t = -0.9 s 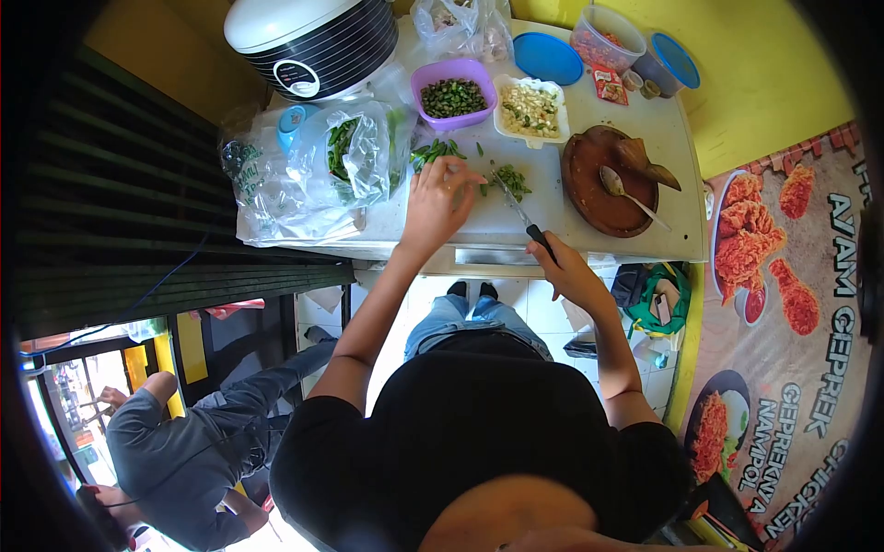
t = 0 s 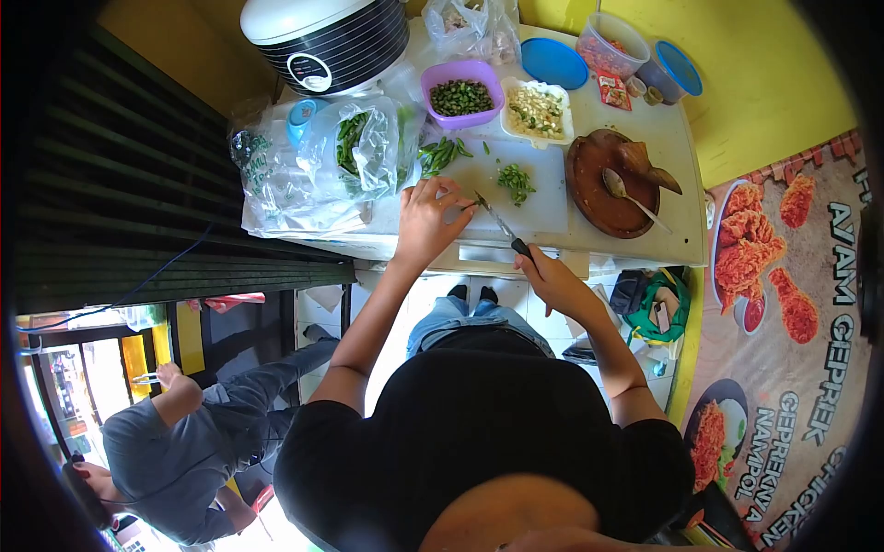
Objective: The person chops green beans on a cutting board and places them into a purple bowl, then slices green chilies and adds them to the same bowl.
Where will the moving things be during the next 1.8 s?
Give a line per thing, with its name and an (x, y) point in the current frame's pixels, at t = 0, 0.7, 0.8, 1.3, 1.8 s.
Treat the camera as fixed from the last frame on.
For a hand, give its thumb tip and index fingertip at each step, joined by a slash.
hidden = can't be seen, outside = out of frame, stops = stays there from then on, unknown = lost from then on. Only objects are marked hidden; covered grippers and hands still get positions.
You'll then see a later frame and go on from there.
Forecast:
black-handled knife: (511, 236) (503, 244) (508, 243) (498, 254) (520, 229)
small green chili piece: (478, 201) (454, 198) (447, 198) (430, 193) (460, 197)
left hand: (471, 212)/(465, 204) (447, 205)/(443, 200) (440, 204)/(437, 199) (425, 201)/(422, 192) (455, 205)/(450, 199)

